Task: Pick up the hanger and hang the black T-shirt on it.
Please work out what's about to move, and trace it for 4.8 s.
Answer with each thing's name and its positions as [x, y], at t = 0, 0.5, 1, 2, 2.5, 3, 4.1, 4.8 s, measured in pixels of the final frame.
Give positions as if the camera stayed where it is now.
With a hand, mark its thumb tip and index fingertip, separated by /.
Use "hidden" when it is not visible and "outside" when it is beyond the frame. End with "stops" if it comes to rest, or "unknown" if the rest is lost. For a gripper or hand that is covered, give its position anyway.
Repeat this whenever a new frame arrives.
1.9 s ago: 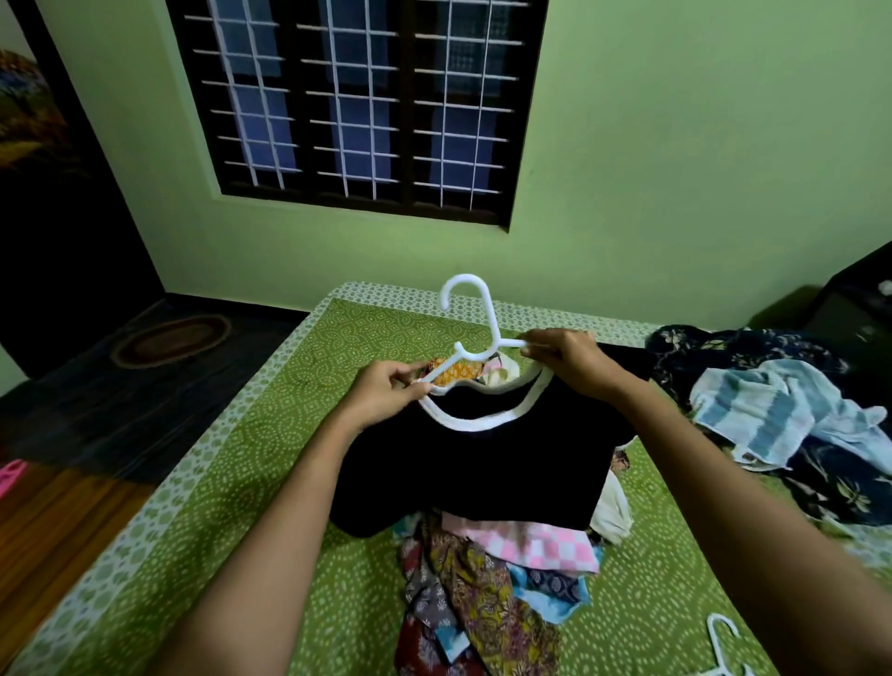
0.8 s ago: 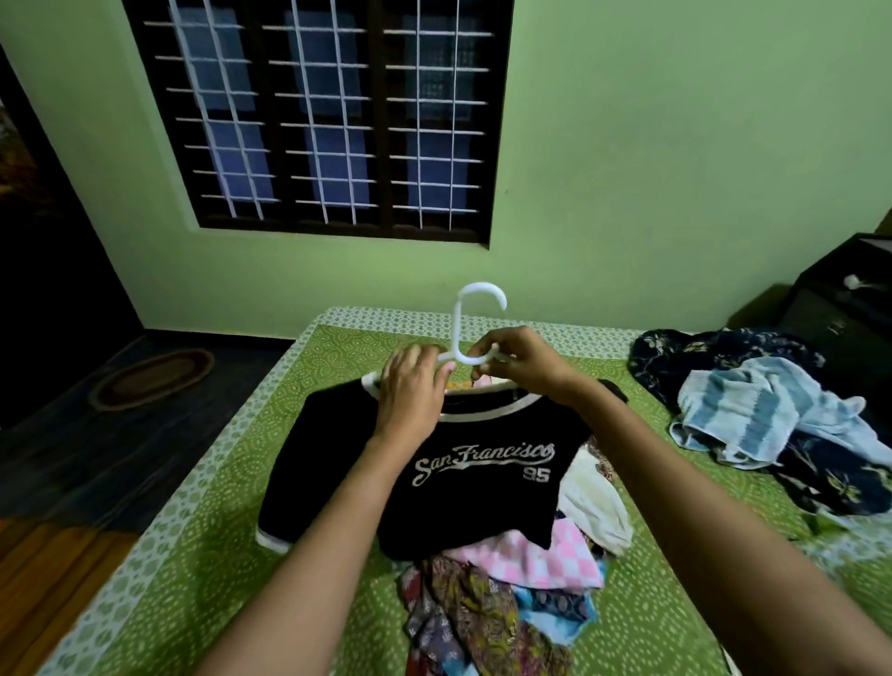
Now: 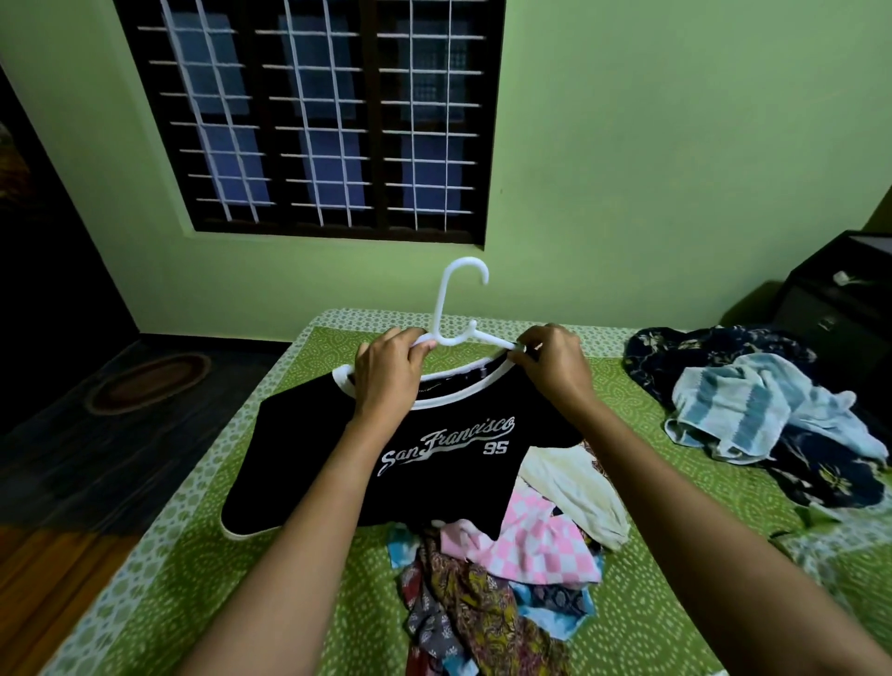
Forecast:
white plastic hanger: [449, 342] [451, 353] [444, 363] [472, 367] [547, 422] [765, 621] outside outside
black printed T-shirt: [435, 457] [430, 494] [454, 505] [467, 517] [525, 560] outside outside outside
left hand: [427, 332]/[423, 330] [440, 350]/[436, 348] [425, 367]/[423, 365] [426, 379]/[419, 387] [501, 435]/[492, 440] outside outside [787, 672]/outside
right hand: [514, 350]/[519, 345] [460, 341]/[461, 346] [466, 350]/[481, 370] [501, 355]/[502, 379] [587, 419]/[587, 443] outside outside outside

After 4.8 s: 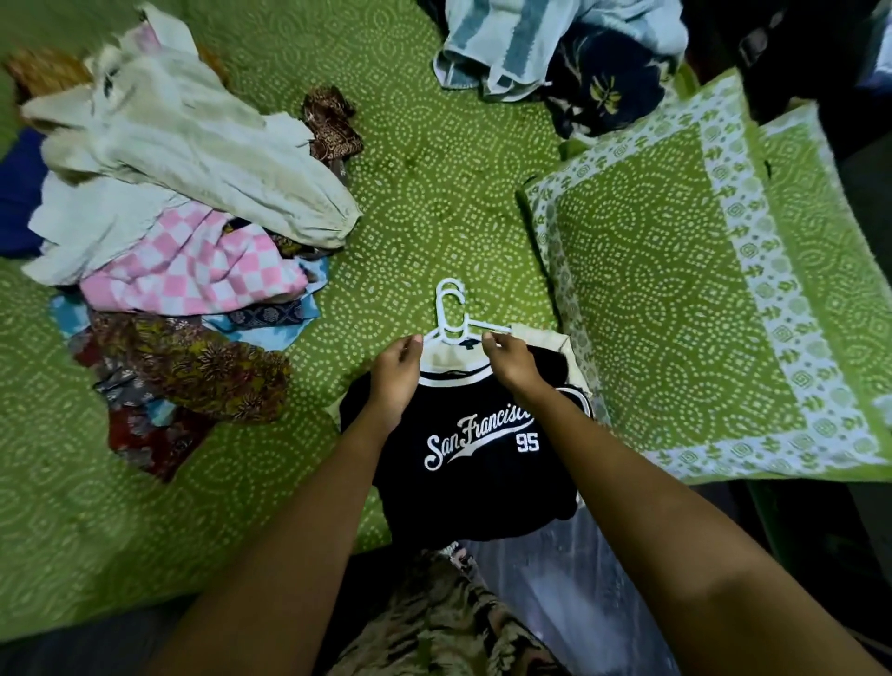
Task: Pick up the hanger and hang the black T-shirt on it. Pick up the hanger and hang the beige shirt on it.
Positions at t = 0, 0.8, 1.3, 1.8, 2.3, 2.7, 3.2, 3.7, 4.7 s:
black printed T-shirt: [471, 453] [455, 475] stops
left hand: [418, 338]/[423, 347] [351, 503]/[381, 464] outside unknown
right hand: [481, 332]/[487, 338] [491, 493]/[486, 480] outside unknown

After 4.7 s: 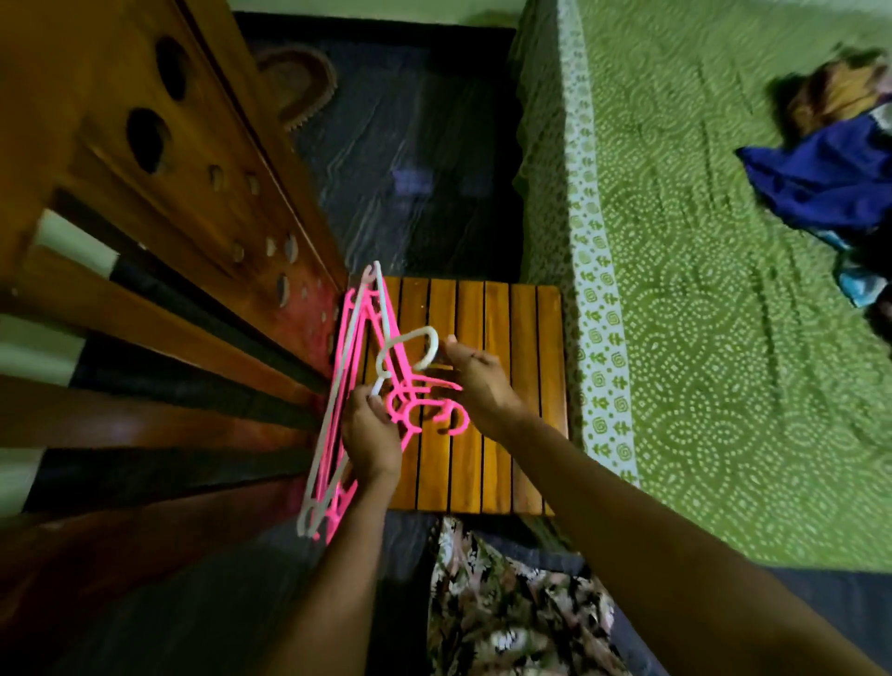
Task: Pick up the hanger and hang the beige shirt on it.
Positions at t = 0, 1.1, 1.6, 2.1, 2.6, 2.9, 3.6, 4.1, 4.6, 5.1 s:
white plastic hanger: [382, 362] outside outside outside outside outside outside outside outside hidden
left hand: [366, 401]/[370, 393] outside outside outside outside outside outside outside outside unknown
right hand: [448, 342]/[425, 361] outside outside outside outside outside outside outside unknown

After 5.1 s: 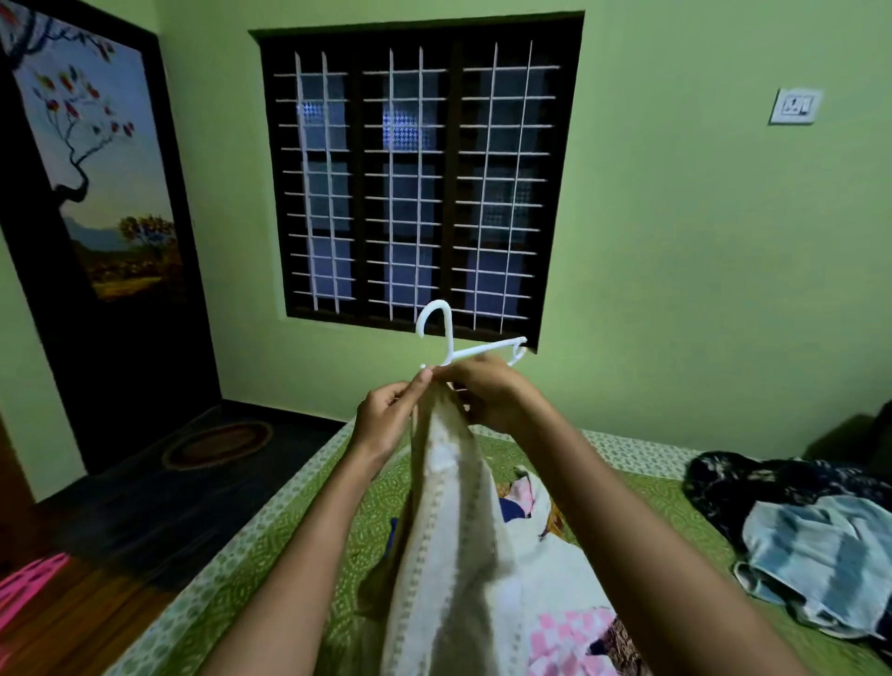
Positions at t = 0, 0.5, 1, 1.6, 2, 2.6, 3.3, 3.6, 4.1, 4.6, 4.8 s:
white plastic hanger: [447, 360] [421, 352] [439, 353] [448, 378] [434, 347] [425, 368] [457, 418] [477, 422] [469, 412] [478, 395] [478, 400]
beige V-neck shirt: [449, 544] [399, 536] [420, 532] [487, 542] [451, 537] [463, 536] [600, 560] [558, 538] [526, 540] [546, 544] [547, 552]
left hand: [434, 368]/[432, 407] [394, 366]/[390, 392] [404, 357]/[411, 400] [438, 395]/[432, 433] [434, 393]/[418, 406] [423, 405]/[412, 416] [418, 437]/[424, 418] [439, 437]/[448, 420] [432, 425]/[438, 407] [492, 447]/[482, 427] [507, 447]/[508, 445]
right hand: [424, 375]/[429, 382] [433, 415]/[440, 425] [457, 389]/[443, 393] [452, 392]/[482, 396] [492, 405]/[471, 389] [493, 393]/[478, 380] [601, 394]/[592, 380] [545, 413]/[504, 386] [473, 406]/[475, 395] [478, 377]/[486, 394] [480, 381]/[486, 396]

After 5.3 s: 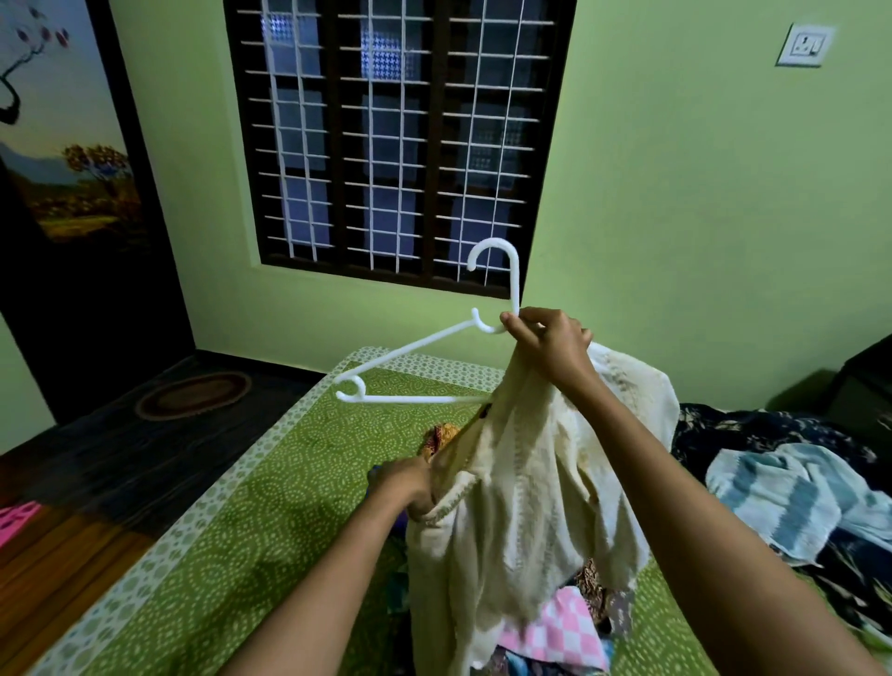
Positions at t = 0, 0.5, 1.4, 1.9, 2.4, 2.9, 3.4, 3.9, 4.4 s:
white plastic hanger: [502, 328] [536, 350] [503, 359] [486, 347] [498, 341] [480, 358] [471, 351] [456, 356] [466, 381]
beige V-neck shirt: [530, 502] [528, 496] [465, 514] [459, 512] [478, 518] [490, 535] [441, 527] [433, 531] [431, 564]
left hand: [427, 511]/[416, 496] [390, 453]/[390, 445] [449, 355]/[446, 353] [422, 348]/[416, 360] [399, 362]/[401, 334] [446, 357]/[443, 339] [426, 347]/[427, 347] [415, 372]/[412, 369] [417, 393]/[418, 382]
right hand: [505, 308]/[503, 321] [541, 333]/[548, 355] [500, 345]/[509, 370] [492, 357]/[497, 360] [507, 331]/[511, 343] [490, 351]/[498, 362] [522, 383]/[544, 376] [503, 370]/[518, 360] [526, 403]/[513, 394]

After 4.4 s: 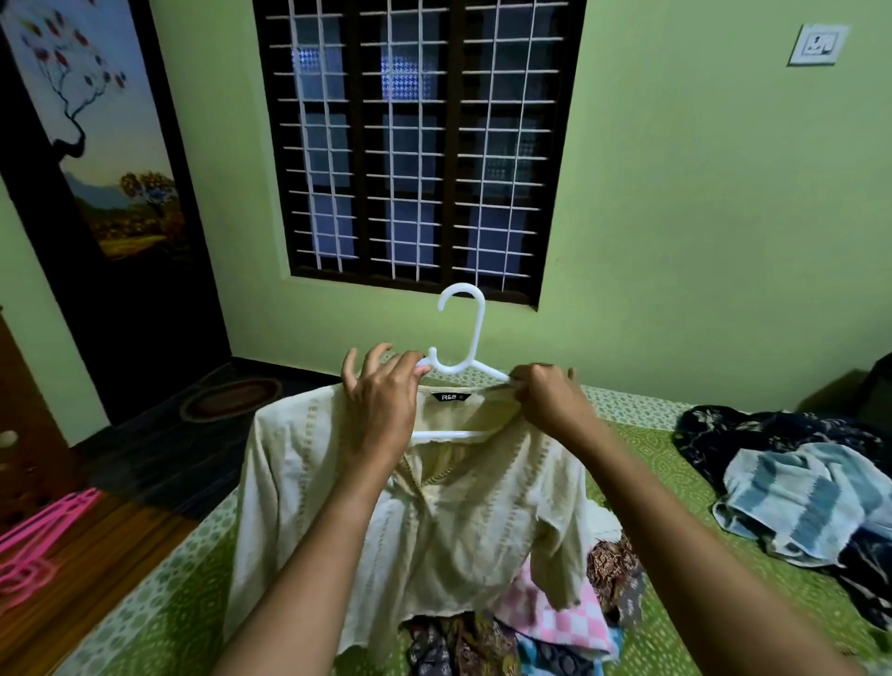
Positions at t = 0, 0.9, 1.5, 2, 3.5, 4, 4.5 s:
white plastic hanger: [464, 367] [501, 619] hidden hidden hidden hidden outside
beige V-neck shirt: [432, 523] outside hidden hidden hidden hidden outside
left hand: [420, 376]/[420, 366] [407, 648]/[409, 616] unknown
right hand: [519, 387]/[508, 379] [562, 665]/[557, 623] unknown

